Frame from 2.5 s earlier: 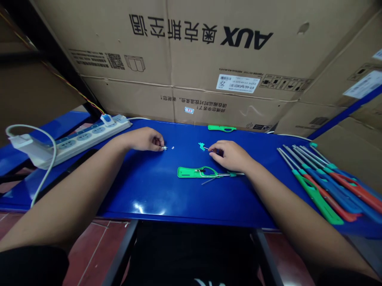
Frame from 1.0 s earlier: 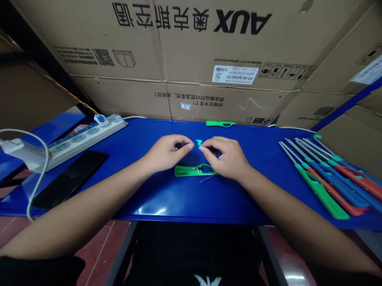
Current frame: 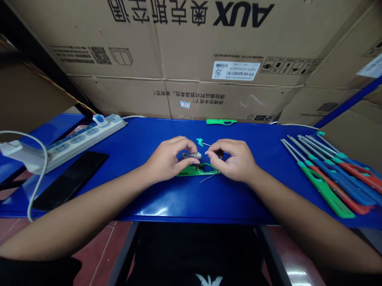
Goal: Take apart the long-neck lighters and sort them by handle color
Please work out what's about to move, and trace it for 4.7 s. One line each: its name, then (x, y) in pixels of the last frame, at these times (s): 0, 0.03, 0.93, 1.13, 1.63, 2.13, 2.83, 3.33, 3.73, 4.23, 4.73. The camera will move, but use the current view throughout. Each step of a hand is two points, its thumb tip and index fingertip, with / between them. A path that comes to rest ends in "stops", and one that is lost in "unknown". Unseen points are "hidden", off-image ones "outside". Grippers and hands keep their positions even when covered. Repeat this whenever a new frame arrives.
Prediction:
clear lighter fuel tank: (191, 156) (191, 156) (195, 160) (196, 160) (195, 162) (190, 162) (186, 172) (188, 172) (190, 172) (190, 173) (177, 150)
left hand: (200, 161)/(195, 155) (200, 161)/(196, 155) (195, 155)/(197, 157) (194, 156)/(196, 161) (195, 159)/(199, 163) (189, 162)/(195, 155) (185, 170)/(187, 168) (190, 174)/(189, 171) (190, 174)/(190, 173) (190, 176)/(190, 173) (176, 151)/(174, 150)
right hand: (209, 155)/(209, 160) (209, 155)/(209, 160) (204, 158)/(204, 164) (204, 160)/(203, 166) (203, 164)/(204, 171) (203, 165)/(200, 169) (199, 170)/(198, 171) (200, 169)/(199, 169) (202, 172)/(197, 171) (209, 158)/(207, 158) (204, 147)/(207, 148)

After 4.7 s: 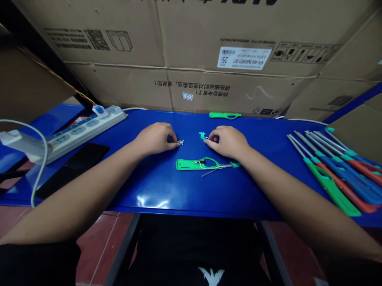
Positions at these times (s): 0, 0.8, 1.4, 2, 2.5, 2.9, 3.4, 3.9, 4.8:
teal plastic trigger: (202, 136) (202, 144) (201, 157) (200, 147) (207, 163) (207, 163) (208, 162) (207, 163) (204, 164)
left hand: (177, 145)/(175, 143) (205, 143)/(200, 154) (207, 153)/(202, 155) (206, 151)/(198, 151) (199, 160)/(197, 161) (199, 161)/(197, 162) stops
right hand: (206, 141)/(209, 142) (204, 151)/(205, 151) (209, 153)/(198, 151) (208, 155)/(205, 156) (219, 167)/(219, 172) (217, 166)/(218, 172) (218, 166)/(219, 172) (218, 166)/(219, 171) (213, 166)/(211, 171)

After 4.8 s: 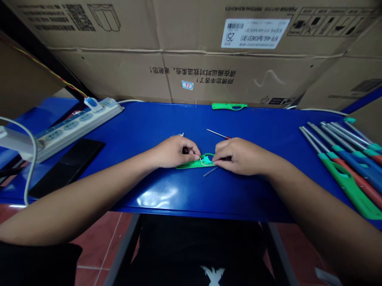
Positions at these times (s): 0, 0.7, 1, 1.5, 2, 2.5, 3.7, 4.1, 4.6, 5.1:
clear lighter fuel tank: (180, 135) (180, 135) (180, 135) (176, 136) (184, 153) (183, 156) (185, 162) stops
left hand: (199, 160)/(200, 160) (197, 169)/(203, 160) (198, 169)/(203, 161) (182, 140)/(179, 133) (187, 156)/(190, 152) (188, 161)/(188, 158) (191, 165)/(190, 163) (191, 167)/(190, 162) (192, 167)/(190, 162) (192, 162)/(189, 159)
right hand: (216, 162)/(214, 168) (211, 164)/(211, 165) (210, 163)/(210, 165) (209, 152)/(211, 155) (201, 151)/(194, 148) (199, 158)/(195, 160) (200, 160)/(199, 160) stops

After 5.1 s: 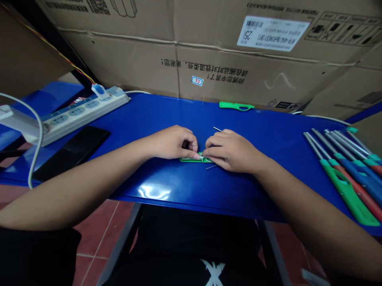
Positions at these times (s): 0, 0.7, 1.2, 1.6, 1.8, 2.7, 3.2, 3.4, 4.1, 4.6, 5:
left hand: (199, 158)/(195, 155) (199, 160)/(197, 158) (197, 139)/(192, 140) (168, 121)/(165, 119) (177, 134)/(174, 131) (196, 163)/(197, 159) (197, 162)/(197, 159) (197, 162)/(197, 159) (198, 161)/(197, 158) (200, 162)/(198, 160) (201, 160)/(199, 159)
right hand: (207, 157)/(204, 157) (211, 162)/(206, 159) (231, 154)/(229, 156) (234, 147)/(232, 148) (222, 163)/(219, 158) (213, 160)/(211, 163) (213, 159)/(210, 161) stops

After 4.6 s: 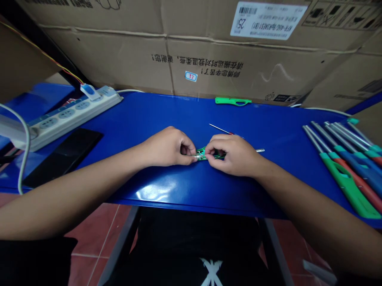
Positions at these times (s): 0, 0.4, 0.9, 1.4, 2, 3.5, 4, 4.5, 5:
clear lighter fuel tank: (193, 156) (194, 155) (193, 154) (194, 154) (192, 154) (187, 159) stops
left hand: (195, 161)/(194, 159) (197, 159)/(195, 157) (199, 158)/(196, 156) (199, 159)/(196, 157) (195, 159)/(195, 157) (194, 155)/(189, 157) (193, 160)/(186, 159) (191, 159)/(185, 158) (191, 159)/(190, 153)
right hand: (210, 156)/(207, 158) (209, 155)/(207, 158) (210, 154)/(209, 157) (209, 154)/(207, 159) (207, 154)/(204, 156) (204, 154)/(199, 156) (200, 156)/(198, 156) (203, 163)/(197, 159) (206, 154)/(208, 156)

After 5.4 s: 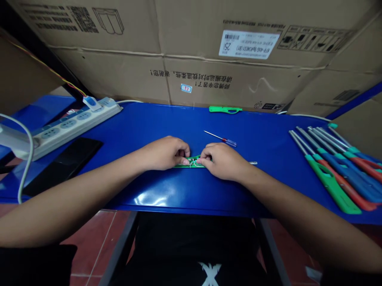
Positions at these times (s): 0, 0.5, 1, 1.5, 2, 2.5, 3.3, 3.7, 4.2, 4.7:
green handle cover half: (225, 110) (225, 110) (223, 109) (201, 148) (195, 160) (194, 161) (194, 162) (197, 162) stops
left hand: (188, 162)/(188, 160) (167, 127)/(164, 128) (162, 140)/(161, 140) (195, 156)/(197, 136) (185, 169)/(186, 159) (183, 171)/(188, 160) (183, 173)/(186, 163) (185, 174)/(188, 162) (160, 143)/(158, 142) (198, 167)/(193, 153)
right hand: (199, 161)/(203, 165) (224, 134)/(223, 133) (229, 117)/(228, 110) (214, 134)/(206, 139) (201, 167)/(195, 155) (201, 168)/(196, 158) (201, 169)/(195, 159) (212, 147)/(210, 145) (215, 145)/(213, 146) (235, 168)/(234, 160)

